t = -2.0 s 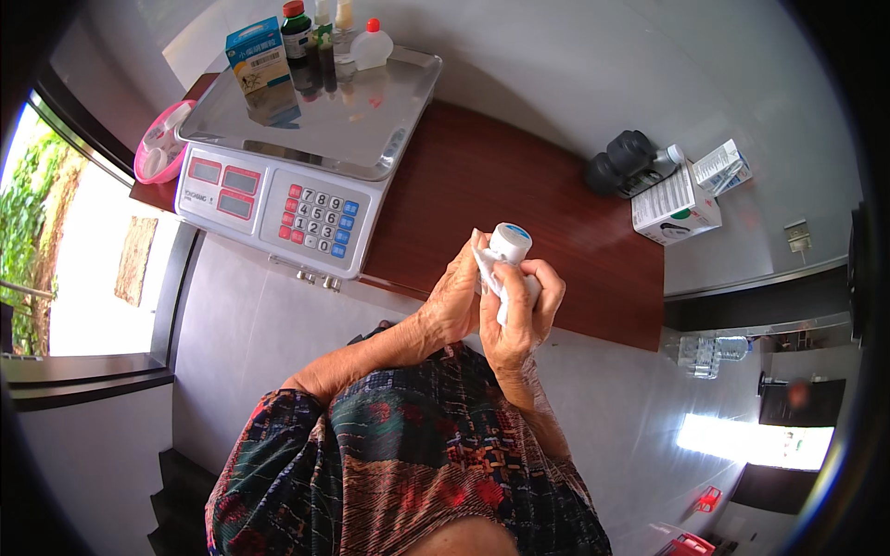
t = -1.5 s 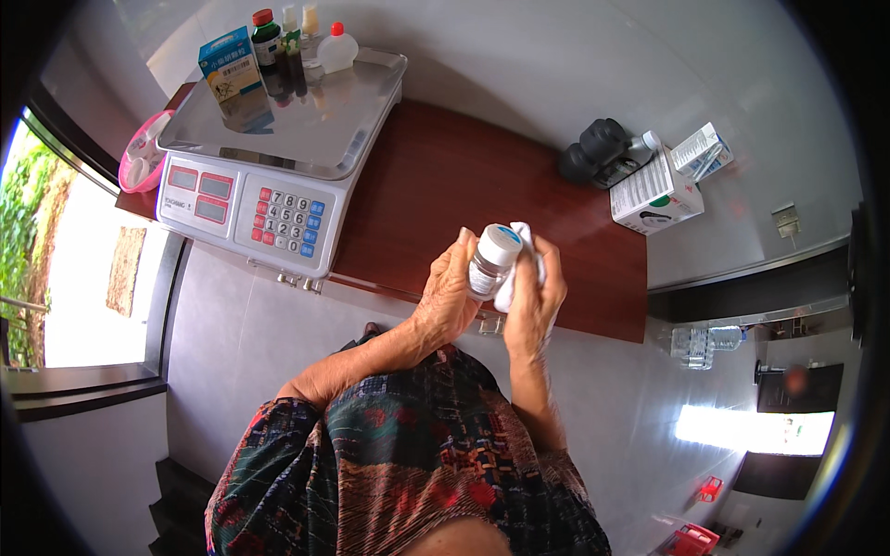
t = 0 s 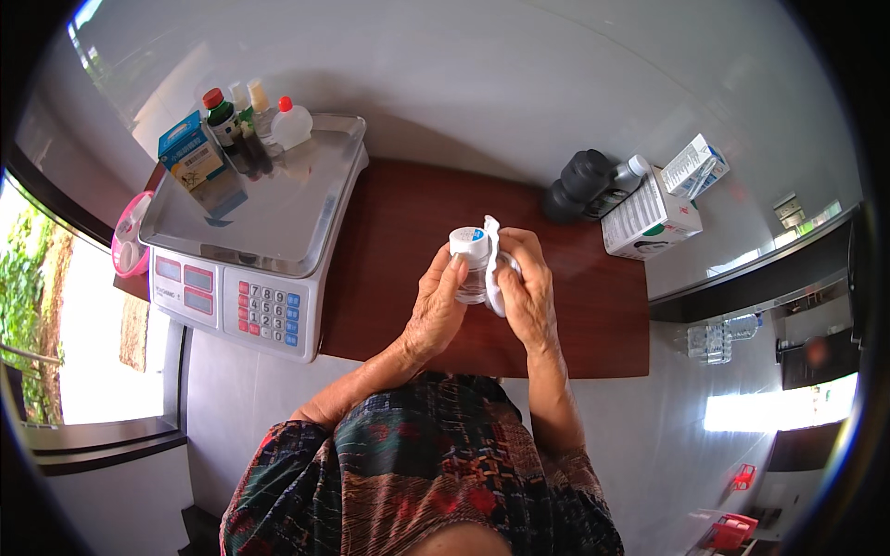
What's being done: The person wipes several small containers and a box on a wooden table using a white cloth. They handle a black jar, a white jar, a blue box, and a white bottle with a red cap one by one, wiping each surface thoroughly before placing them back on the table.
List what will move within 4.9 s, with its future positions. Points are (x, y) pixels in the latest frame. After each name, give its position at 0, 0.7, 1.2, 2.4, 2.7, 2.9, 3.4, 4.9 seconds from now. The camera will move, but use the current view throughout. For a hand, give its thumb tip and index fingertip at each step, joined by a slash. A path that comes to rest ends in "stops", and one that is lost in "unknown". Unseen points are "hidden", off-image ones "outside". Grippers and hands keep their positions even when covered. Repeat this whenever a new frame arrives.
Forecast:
small clear pill bottle with white cap: (470, 264) (467, 280) (457, 257) (455, 259) (448, 256) (451, 256) (470, 265) (478, 322)
white cloth: (495, 264) (461, 341) (469, 340) (473, 286) (480, 278) (468, 299) (512, 309) (481, 295)
left hand: (459, 256)/(478, 238) (454, 266)/(472, 249) (442, 250)/(460, 232) (457, 259)/(460, 229) (443, 256)/(446, 233) (458, 264)/(446, 233) (488, 288)/(474, 239) (488, 336)/(476, 240)
right hand: (499, 263)/(493, 242) (474, 315)/(468, 297) (483, 325)/(471, 307) (454, 311)/(472, 274) (477, 290)/(487, 258) (484, 287)/(467, 265) (509, 324)/(510, 299) (473, 309)/(469, 297)

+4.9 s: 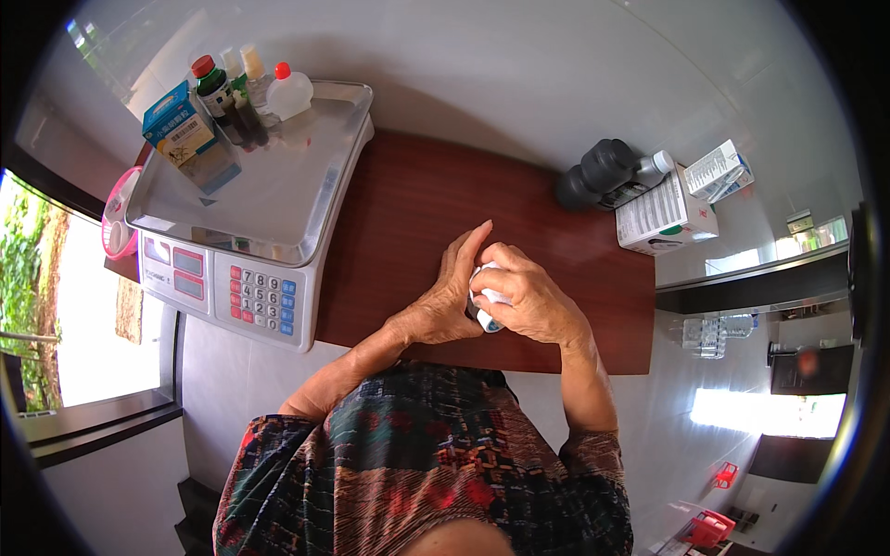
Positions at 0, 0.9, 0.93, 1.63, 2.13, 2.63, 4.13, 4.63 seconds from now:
small clear pill bottle with white cap: (484, 311) (449, 240) (446, 239) (448, 213) (442, 206) (463, 217) (517, 153) (517, 153)
white cloth: (489, 285) (463, 268) (462, 271) (477, 287) (477, 212) (541, 359) (578, 308) (572, 306)
black jar: (606, 165) (606, 165) (606, 165) (606, 165) (606, 165) (606, 165) (606, 165) (562, 172)
left hand: (493, 326)/(487, 225) (459, 240)/(456, 217) (455, 238)/(452, 214) (454, 226)/(437, 188) (453, 218)/(428, 191) (471, 232)/(448, 197) (576, 194)/(568, 143) (565, 196)/(545, 146)
right hand: (480, 299)/(476, 286) (449, 291)/(474, 254) (447, 294)/(471, 258) (486, 300)/(485, 277) (479, 227)/(459, 205) (553, 375)/(530, 369) (574, 314)/(582, 301) (571, 316)/(580, 303)

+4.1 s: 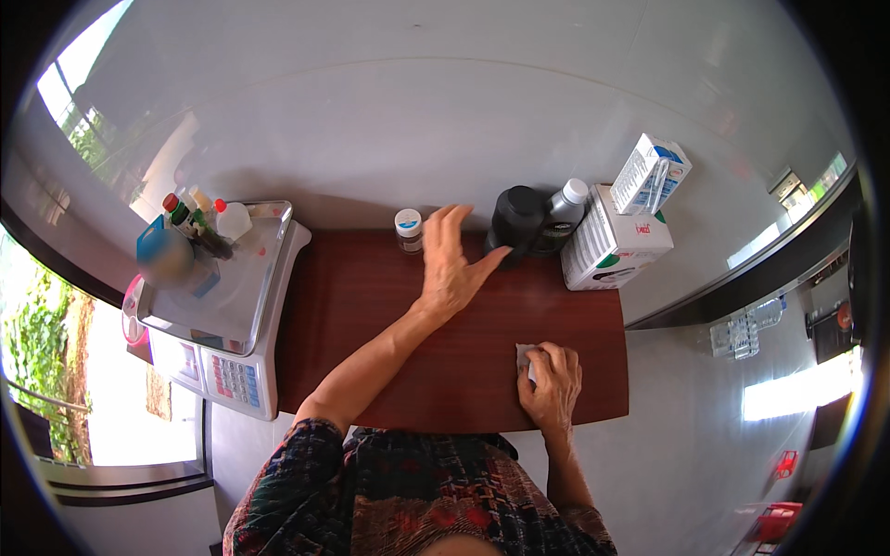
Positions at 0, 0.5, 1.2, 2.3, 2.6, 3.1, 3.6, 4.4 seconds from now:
white cloth: (528, 361) (523, 361) (528, 362) (538, 353) (534, 348) (532, 344) (515, 367) (431, 324)
black jar: (519, 215) (471, 236) stops
blue and cream medicine box: (164, 252) (164, 252) (164, 252) (164, 252) (164, 252) (152, 245) (385, 331) (429, 344)
left hand: (499, 251)/(469, 205) (485, 256)/(447, 215) (460, 260)/(423, 229) (314, 276)/(268, 245) (182, 264)/(150, 259) (157, 258)/(146, 252) (388, 358)/(359, 309) (442, 362)/(417, 319)
right hand: (527, 368)/(531, 355) (526, 370)/(529, 356) (528, 367)/(531, 355) (538, 354)/(539, 343) (540, 349)/(538, 338) (531, 353)/(539, 337) (516, 370)/(516, 359) (442, 333)/(431, 310)

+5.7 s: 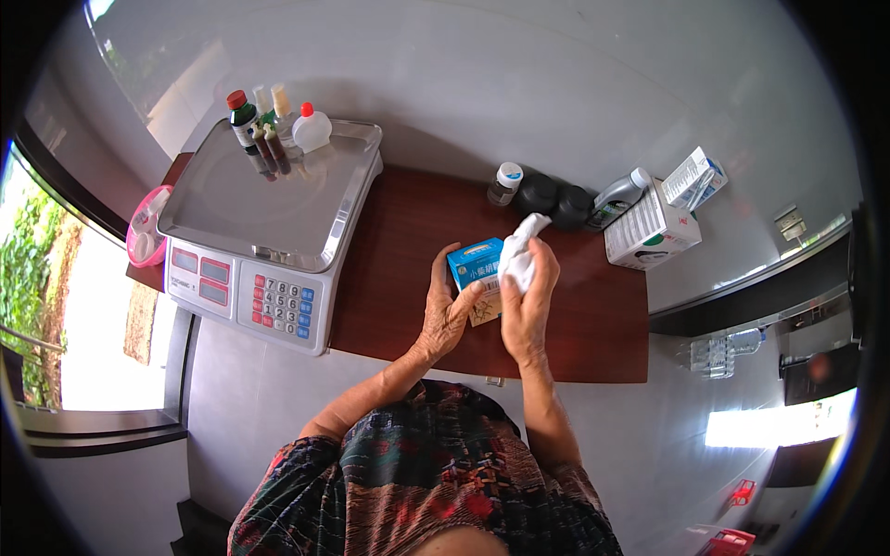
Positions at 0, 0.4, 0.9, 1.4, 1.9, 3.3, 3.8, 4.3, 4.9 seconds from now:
white cloth: (520, 252) (479, 324) (489, 266) (519, 309) (505, 304) (521, 310) (484, 311) (501, 282) (461, 315)
blue and cream medicine box: (478, 278) (488, 281) (473, 293) (491, 293) (464, 290) (487, 320) (462, 298) (481, 311) (443, 271)
left hand: (483, 282)/(459, 246) (478, 280)/(462, 248) (480, 282)/(468, 252) (480, 281)/(468, 254) (429, 266)/(447, 252) (495, 328)/(480, 266) (498, 336)/(470, 252) (498, 345)/(481, 269) (446, 279)/(421, 227)
right hand: (504, 275)/(530, 242) (478, 335)/(480, 314) (486, 302)/(478, 276) (524, 302)/(527, 284) (506, 298)/(504, 277) (515, 300)/(518, 287) (474, 326)/(466, 308) (500, 286)/(500, 266) (469, 316)/(482, 283)

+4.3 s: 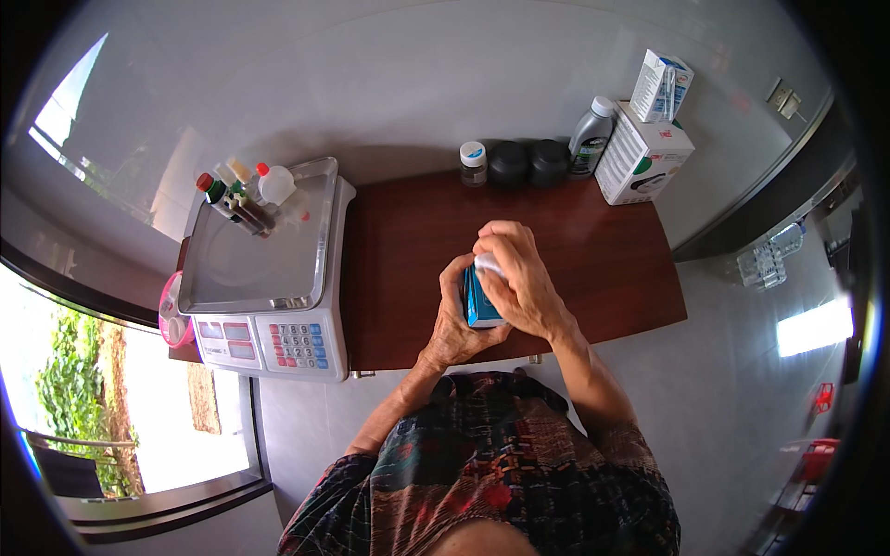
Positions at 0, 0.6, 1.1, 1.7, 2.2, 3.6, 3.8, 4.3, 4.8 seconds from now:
white cloth: (488, 264) (464, 308) (496, 229) (508, 289) (488, 302) (507, 291) (513, 298) (508, 301) (499, 260)
blue and cream medicine box: (481, 297) (427, 272) (455, 278) (452, 264) (449, 267) (485, 244) (494, 250) (495, 263) (475, 250)
left hand: (512, 326)/(470, 257) (431, 279)/(404, 235) (455, 291)/(444, 232) (401, 249)/(452, 216) (394, 254)/(445, 219) (496, 280)/(461, 226) (501, 282)/(457, 226) (504, 285)/(467, 240) (477, 260)/(455, 240)
right hand: (489, 269)/(481, 248) (472, 306)/(476, 270) (487, 241)/(498, 206) (521, 294)/(516, 257) (492, 289)/(487, 264) (512, 284)/(521, 258) (519, 292)/(525, 265) (516, 292)/(522, 268) (498, 266)/(520, 229)

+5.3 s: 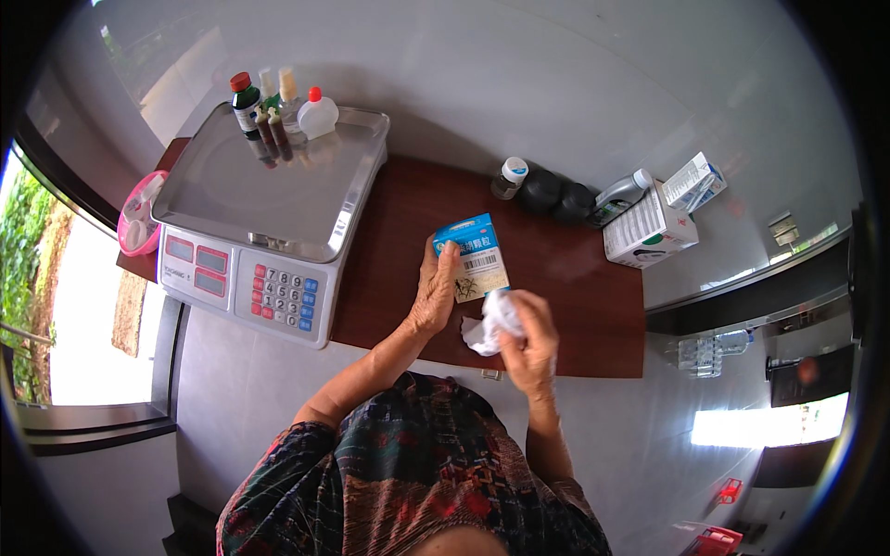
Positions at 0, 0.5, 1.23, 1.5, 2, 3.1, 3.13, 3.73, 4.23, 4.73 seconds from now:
white cloth: (492, 322) (508, 307) (533, 324) (533, 324) (533, 324) (533, 324) (533, 324) (564, 291) (534, 271) (531, 271)
blue and cream medicine box: (471, 257) (478, 267) (499, 284) (501, 289) (495, 288) (529, 263) (539, 260) (592, 235) (603, 238) (603, 238)
left hand: (449, 241)/(460, 237) (465, 256)/(465, 236) (510, 321)/(494, 260) (514, 327)/(501, 267) (514, 324)/(498, 266) (499, 296)/(475, 242) (499, 295)/(477, 244) (549, 311)/(555, 273) (513, 294)/(530, 274) (503, 297)/(520, 263)
right hand: (502, 327)/(508, 296) (509, 299)/(515, 268) (518, 300)/(519, 273) (521, 307)/(523, 276) (522, 302)/(516, 274) (552, 284)/(564, 243) (562, 280)/(575, 240) (611, 258)/(626, 228) (605, 266)/(633, 248) (587, 259)/(614, 250)

